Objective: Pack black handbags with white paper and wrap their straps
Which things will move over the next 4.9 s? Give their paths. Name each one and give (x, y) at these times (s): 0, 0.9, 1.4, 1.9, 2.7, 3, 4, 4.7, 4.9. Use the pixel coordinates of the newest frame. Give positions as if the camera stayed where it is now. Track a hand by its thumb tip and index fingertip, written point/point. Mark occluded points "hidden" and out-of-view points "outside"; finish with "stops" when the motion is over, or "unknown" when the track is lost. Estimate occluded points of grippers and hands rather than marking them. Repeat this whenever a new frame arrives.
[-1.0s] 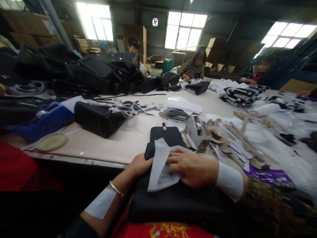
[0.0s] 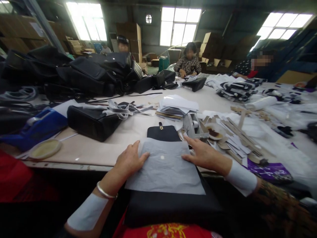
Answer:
white paper sheet: (165, 167) (168, 154) (161, 153) (165, 153) stops
small white paper roll: hidden hidden hidden hidden hidden (306, 194) (159, 138) (160, 138) (158, 139)
left hand: (146, 152)/(138, 142) (176, 169)/(170, 149) (173, 169)/(170, 148) (175, 165)/(174, 146) (168, 159)/(170, 148) (168, 158)/(169, 147) (176, 169)/(175, 150) stops
right hand: (183, 156)/(183, 138) (181, 138)/(180, 131) (165, 155)/(167, 144) (167, 156)/(170, 143) (308, 199)/(299, 196) (311, 197)/(307, 192) (174, 140)/(169, 139) (174, 140)/(168, 139) (168, 142)/(166, 143)

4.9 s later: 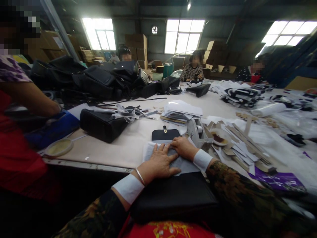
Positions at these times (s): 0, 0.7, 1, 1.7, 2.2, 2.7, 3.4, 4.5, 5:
black handbag with gold clasp: (171, 178) (170, 177) (169, 177) (173, 180) (171, 182) (169, 182) (168, 182) (166, 155) (166, 159)
white paper sheet: (169, 159) (169, 159) (169, 159) (172, 165) (168, 164) (163, 163) (163, 166) hidden hidden
left hand: (180, 172)/(179, 154) (180, 172)/(179, 154) (179, 171)/(178, 155) (170, 156)/(171, 152) unknown
right hand: (173, 146)/(171, 146) (163, 136)/(167, 131) (167, 140)/(168, 139) (176, 150)/(172, 150) (173, 153)/(171, 155) (167, 156)/(168, 159) (166, 157)/(167, 162) (161, 161)/(162, 156) unknown

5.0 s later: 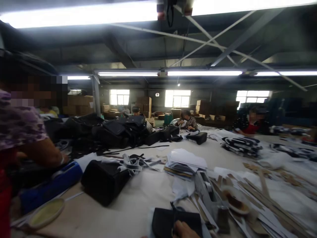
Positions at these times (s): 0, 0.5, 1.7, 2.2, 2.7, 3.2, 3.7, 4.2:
black handbag with gold clasp: (178, 237) outside outside outside outside outside outside outside

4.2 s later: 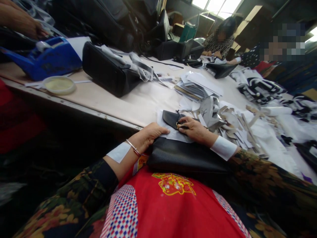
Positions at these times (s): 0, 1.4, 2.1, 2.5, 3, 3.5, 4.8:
black handbag with gold clasp: (184, 144) (184, 147) (183, 147) (181, 148) (184, 149) (186, 152) (192, 126)
white paper sheet: (172, 133) (170, 133) (171, 132) (170, 133) (183, 137) (184, 142) (179, 119)
left hand: (171, 133)/(170, 131) (170, 134)/(171, 131) (171, 133)/(170, 131) (173, 122)/(172, 129) (176, 125)/(169, 131) (170, 123)/(174, 132) (194, 107)/(183, 106)
right hand: (178, 130)/(176, 131) (178, 135)/(173, 134) (178, 133)/(173, 134) (180, 144)/(174, 133) (208, 143)/(203, 138) (220, 151)/(217, 128) (209, 110)/(205, 116)

